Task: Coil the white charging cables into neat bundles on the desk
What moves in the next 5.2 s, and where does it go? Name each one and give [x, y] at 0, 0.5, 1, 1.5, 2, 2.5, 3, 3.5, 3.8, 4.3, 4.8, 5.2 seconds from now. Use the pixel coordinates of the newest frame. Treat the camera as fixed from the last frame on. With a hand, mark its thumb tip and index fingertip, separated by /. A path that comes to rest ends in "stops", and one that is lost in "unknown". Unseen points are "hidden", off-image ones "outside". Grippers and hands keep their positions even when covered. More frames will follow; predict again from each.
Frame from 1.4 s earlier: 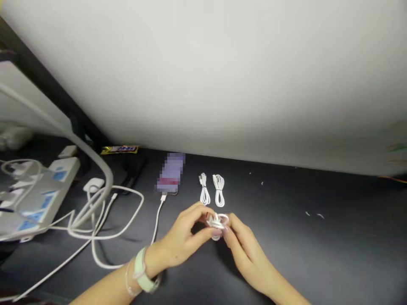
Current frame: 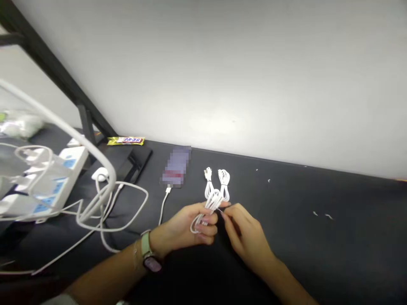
white charging cable: [207, 211] [204, 210] [204, 207] [208, 217] [211, 216] [211, 217] [210, 221] [212, 223] [211, 224] [214, 221] [213, 217] [214, 216]
white twist tie: [220, 211] [246, 184] stops
left hand: [213, 212]/[221, 211] [207, 202]/[225, 207] [203, 193]/[221, 199] [212, 208]/[219, 219] [207, 225]/[222, 224] [213, 213]/[216, 211] [217, 224]/[221, 205] [224, 238]/[227, 218] [222, 235]/[228, 220] [222, 219]/[228, 216] [217, 225]/[220, 213] [215, 213]/[214, 200]
right hand: [225, 217]/[222, 223] [253, 192]/[253, 196] [232, 204]/[232, 205] [219, 212]/[217, 216] [221, 212]/[223, 213] [223, 212]/[225, 212] [225, 203]/[224, 209] [220, 215]/[224, 212] [221, 214]/[224, 213] [221, 206]/[223, 209] [222, 202]/[221, 205] [222, 202]/[220, 204]

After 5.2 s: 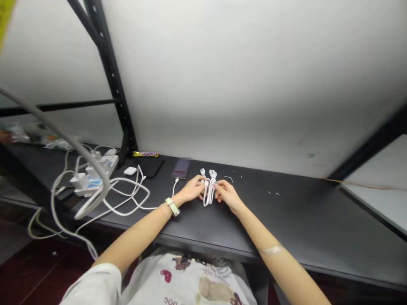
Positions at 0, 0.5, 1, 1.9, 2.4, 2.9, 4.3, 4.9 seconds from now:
white charging cable: [209, 192] [209, 193] [208, 189] [208, 189] [223, 192] [228, 198] [210, 189] [213, 187]
left hand: [209, 186]/[208, 181] [209, 187]/[209, 181] [206, 182]/[207, 179] [203, 178]/[202, 177] [182, 170]/[180, 168] [182, 176]/[181, 176] [210, 184]/[209, 183] [213, 199]/[218, 185]
right hand: [213, 183]/[212, 186] [214, 183]/[212, 185] [214, 181]/[214, 184] [220, 180]/[223, 183] unknown

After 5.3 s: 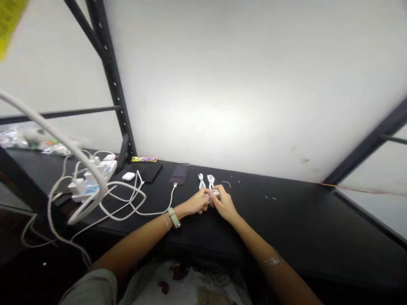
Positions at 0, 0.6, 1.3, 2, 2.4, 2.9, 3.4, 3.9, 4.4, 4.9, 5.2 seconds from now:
left hand: [213, 197]/[214, 195] [215, 194]/[213, 200] [209, 187]/[210, 195] [207, 186]/[208, 198] [209, 187]/[210, 198] [210, 187]/[215, 193] [209, 187]/[214, 194] [210, 185]/[215, 195] [211, 187]/[212, 189] [210, 192]/[215, 209] [213, 198]/[214, 205]
right hand: [210, 191]/[212, 193] [227, 181]/[229, 182] [223, 183]/[224, 182] [209, 188]/[207, 190] [209, 189]/[208, 190] [210, 189]/[208, 189] [209, 189]/[210, 192] [211, 187]/[212, 193] [212, 191]/[212, 197] [213, 192]/[213, 197] [213, 191]/[214, 191]

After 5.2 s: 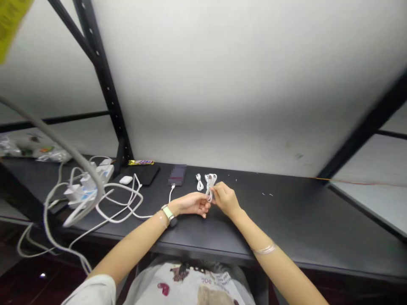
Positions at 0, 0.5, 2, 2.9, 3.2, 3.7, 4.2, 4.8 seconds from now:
left hand: [210, 198]/[212, 204] [211, 198]/[212, 199] [207, 191]/[210, 188] [208, 191]/[208, 187] [209, 191]/[207, 188] [209, 192]/[210, 189] [210, 195]/[206, 189] [206, 192]/[212, 192]

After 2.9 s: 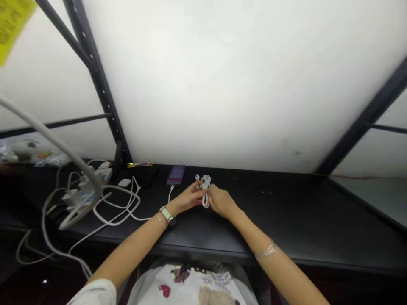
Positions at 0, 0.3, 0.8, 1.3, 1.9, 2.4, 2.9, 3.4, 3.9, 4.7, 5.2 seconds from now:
white charging cable: [205, 192] [206, 191] [206, 191] [206, 189] [208, 191] [211, 197] [212, 193] [204, 188] [204, 190] [201, 188] [208, 179]
left hand: [207, 191]/[207, 187] [207, 191]/[206, 188] [208, 192]/[208, 188] [208, 194]/[205, 189] [205, 192]/[210, 192] [209, 199]/[213, 197] [207, 194]/[210, 191] [205, 186]/[206, 183] [206, 189]/[208, 185] [200, 184]/[200, 182] [201, 184]/[201, 182]
right hand: [207, 194]/[207, 196] [208, 194]/[208, 196] [208, 193]/[208, 195] [208, 193]/[208, 196] [206, 186]/[208, 194] [208, 190]/[205, 194] [208, 191]/[206, 195] [209, 189]/[206, 186] [209, 191]/[207, 193] [200, 202]/[201, 198] [209, 190]/[208, 189]

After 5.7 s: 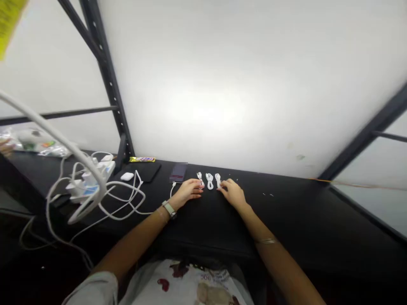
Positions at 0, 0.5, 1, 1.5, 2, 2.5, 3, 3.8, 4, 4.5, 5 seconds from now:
white charging cable: [209, 180] [209, 180] [212, 185] [211, 186] [205, 185] [209, 188] [211, 195] [209, 187] [208, 189] [207, 188] [207, 186]
left hand: [200, 181]/[202, 181] [202, 183]/[204, 184] [205, 187]/[206, 189] [206, 188]/[207, 190] [208, 189]/[209, 186] [209, 193]/[211, 186] [205, 191]/[212, 191] [210, 185]/[209, 186] [208, 184]/[211, 187] [207, 188]/[210, 189] [208, 188]/[209, 185]
right hand: [219, 188]/[220, 188] [210, 192]/[211, 189] [211, 193]/[212, 192] [210, 193]/[210, 192] [209, 185]/[208, 187] [210, 186]/[207, 193] [208, 188]/[207, 195] [209, 187]/[212, 195] [208, 190]/[211, 197] [210, 190]/[208, 193] [210, 191]/[208, 191]

